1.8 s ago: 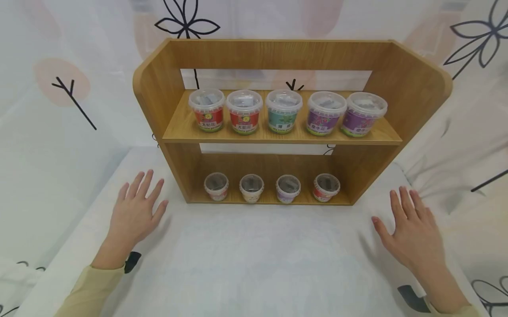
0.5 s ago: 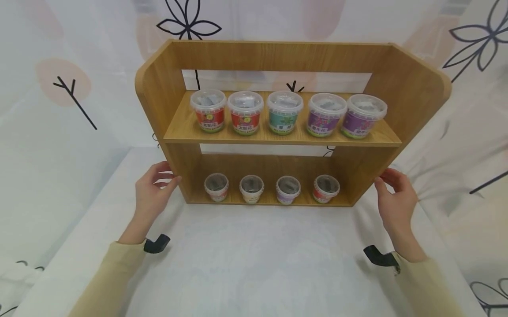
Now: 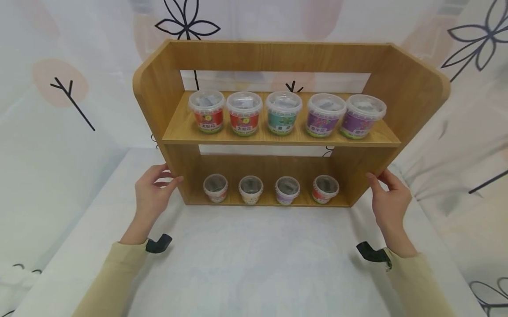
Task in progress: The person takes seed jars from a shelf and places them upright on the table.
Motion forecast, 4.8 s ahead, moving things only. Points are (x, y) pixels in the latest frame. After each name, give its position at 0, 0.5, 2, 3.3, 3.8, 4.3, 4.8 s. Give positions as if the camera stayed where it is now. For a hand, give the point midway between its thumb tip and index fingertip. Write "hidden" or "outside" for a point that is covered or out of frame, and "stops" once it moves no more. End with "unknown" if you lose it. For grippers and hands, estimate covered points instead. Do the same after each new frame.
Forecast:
left hand: (184, 171) (184, 169) (184, 168) (180, 158) stops
right hand: (382, 168) (381, 169) (381, 169) (404, 137) (398, 120) (390, 107) (378, 110)

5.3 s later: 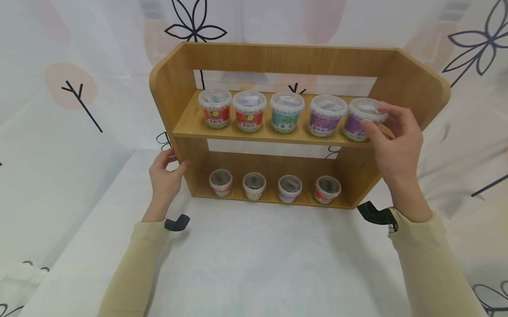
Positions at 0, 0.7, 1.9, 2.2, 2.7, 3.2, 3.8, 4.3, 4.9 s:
purple-label seed jar: (364, 120) (370, 131) (306, 193) (280, 206) (246, 221) (228, 226) (214, 228) stops
right hand: (380, 112) (387, 126) (319, 197) (293, 212) (258, 223) (236, 223) (220, 229) (221, 228) (233, 215)

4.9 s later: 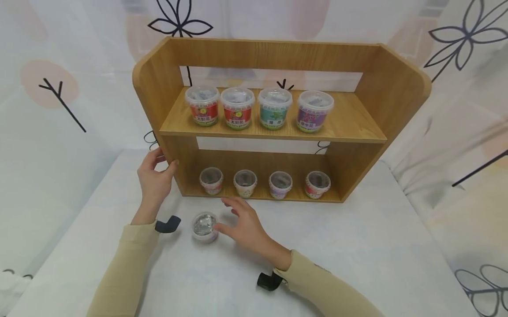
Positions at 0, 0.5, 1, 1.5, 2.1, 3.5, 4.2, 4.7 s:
purple-label seed jar: (314, 111) (314, 111) (314, 111) (314, 111) (314, 112) (314, 122) (287, 152) (265, 174)
right hand: (224, 213) (252, 183) (300, 148) (336, 117) (328, 106) (331, 118) (306, 151) (283, 176)

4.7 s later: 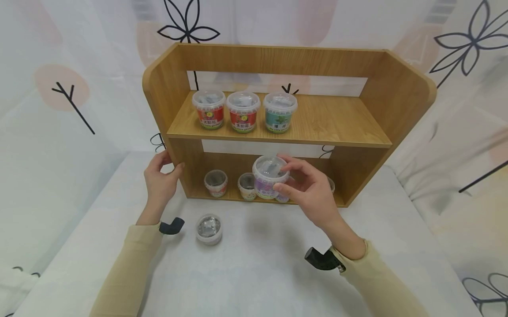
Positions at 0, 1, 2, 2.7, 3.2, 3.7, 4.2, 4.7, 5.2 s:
purple-label seed jar: (270, 177) (249, 214) (242, 228) stops
right hand: (287, 178) (263, 221) (255, 237) (255, 236) (262, 214) (282, 181) (308, 139) (302, 107) (294, 105)

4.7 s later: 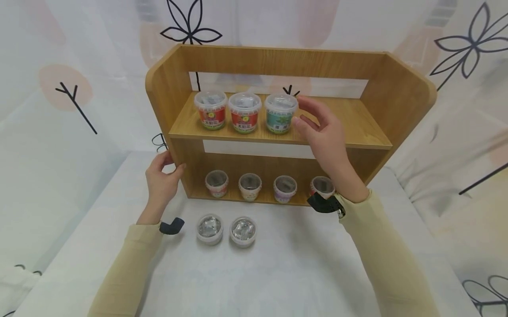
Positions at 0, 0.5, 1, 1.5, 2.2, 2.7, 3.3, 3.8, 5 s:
teal-label seed jar: (280, 114) (280, 114) (280, 114) (288, 117) (294, 131) (292, 150) (283, 181) (274, 201) (273, 232)
right hand: (303, 108) (295, 106) (294, 108) (301, 112) (310, 127) (310, 148) (298, 183) (288, 204) (286, 240)

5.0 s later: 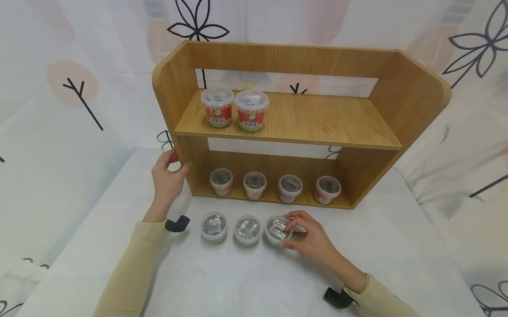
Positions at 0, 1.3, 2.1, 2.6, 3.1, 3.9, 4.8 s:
right hand: (290, 240) (296, 222) (294, 185) (293, 155) (287, 123) (268, 105) (268, 109)

